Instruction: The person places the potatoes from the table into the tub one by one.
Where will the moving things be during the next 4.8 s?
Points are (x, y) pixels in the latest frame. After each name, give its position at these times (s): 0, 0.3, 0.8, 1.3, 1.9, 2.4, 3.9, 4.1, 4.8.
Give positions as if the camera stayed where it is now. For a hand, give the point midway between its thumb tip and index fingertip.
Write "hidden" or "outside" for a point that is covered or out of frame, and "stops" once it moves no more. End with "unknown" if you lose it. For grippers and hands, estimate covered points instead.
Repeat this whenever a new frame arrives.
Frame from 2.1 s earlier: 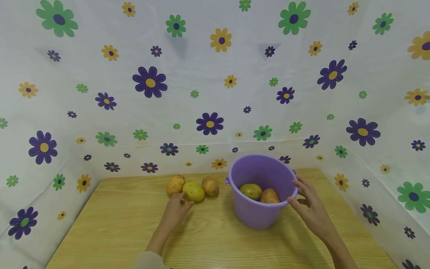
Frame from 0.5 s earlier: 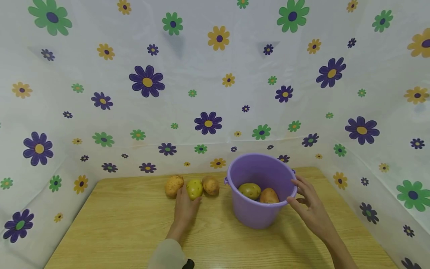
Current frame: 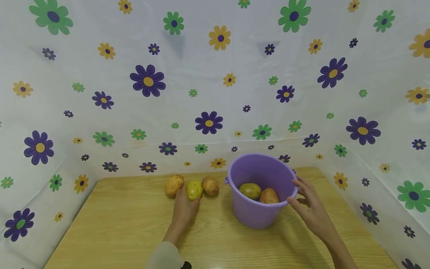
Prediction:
yellow-green potato: (194, 190) (191, 190) (189, 187) (186, 184) (187, 178) (194, 174) (226, 168) (232, 169) (250, 173)
left hand: (194, 189) (191, 188) (189, 187) (188, 183) (188, 177) (194, 172) (226, 167) (232, 167) (249, 170)

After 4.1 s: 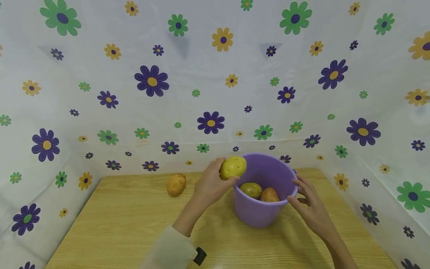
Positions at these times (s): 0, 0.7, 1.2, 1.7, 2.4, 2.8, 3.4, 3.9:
yellow-green potato: (233, 168) (251, 172) (253, 178) (243, 186) stops
left hand: (233, 166) (249, 170) (252, 172) (250, 170) (233, 166) (216, 166) (191, 168) (176, 172)

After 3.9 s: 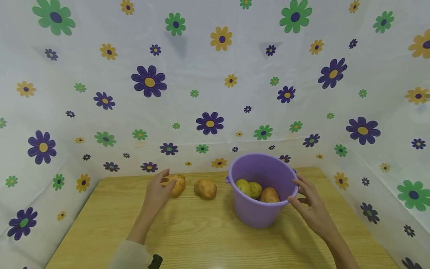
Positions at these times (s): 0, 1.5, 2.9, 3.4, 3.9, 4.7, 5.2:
plump golden potato: (177, 185) (176, 185) (175, 185) (174, 183) (175, 178) (170, 167) (171, 166)
left hand: (175, 173) (173, 185) (175, 184) (174, 183) (175, 177) (170, 166) (171, 165)

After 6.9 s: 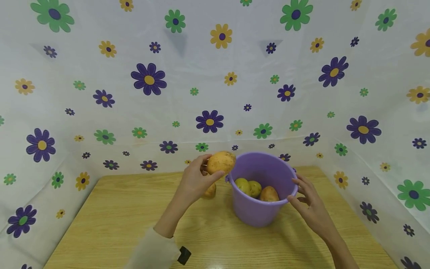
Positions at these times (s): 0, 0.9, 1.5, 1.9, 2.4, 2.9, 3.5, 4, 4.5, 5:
plump golden potato: (221, 163) (254, 168) (267, 176) (271, 179) (266, 194) stops
left hand: (219, 162) (250, 168) (262, 172) (266, 176) (269, 178) (264, 176) (248, 170) (229, 166) (209, 165) (201, 172)

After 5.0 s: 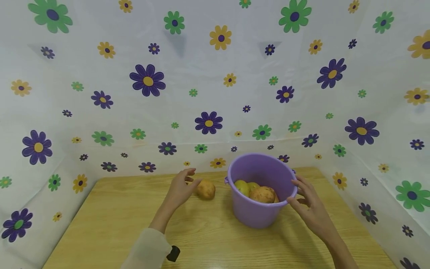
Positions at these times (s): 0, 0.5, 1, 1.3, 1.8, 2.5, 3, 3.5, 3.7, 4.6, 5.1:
oblong brown potato: (205, 190) (205, 190) (205, 188) (206, 189) (206, 187) (208, 186) (206, 187) (204, 179) (204, 176) (211, 166) (218, 163)
left hand: (200, 173) (198, 180) (199, 183) (200, 184) (201, 185) (205, 185) (203, 183) (202, 176) (201, 173) (206, 162) (213, 158)

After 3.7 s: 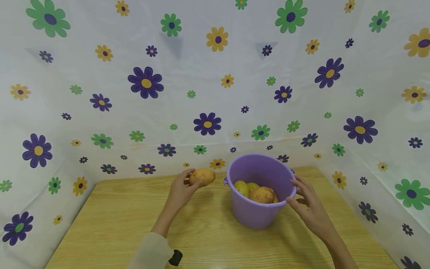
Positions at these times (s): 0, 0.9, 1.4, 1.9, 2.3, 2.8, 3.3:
oblong brown potato: (202, 177) (208, 166) (214, 163) (230, 161) (243, 163) (255, 165) hidden
left hand: (201, 174) (205, 163) (212, 159) (227, 158) (240, 159) (251, 161) unknown

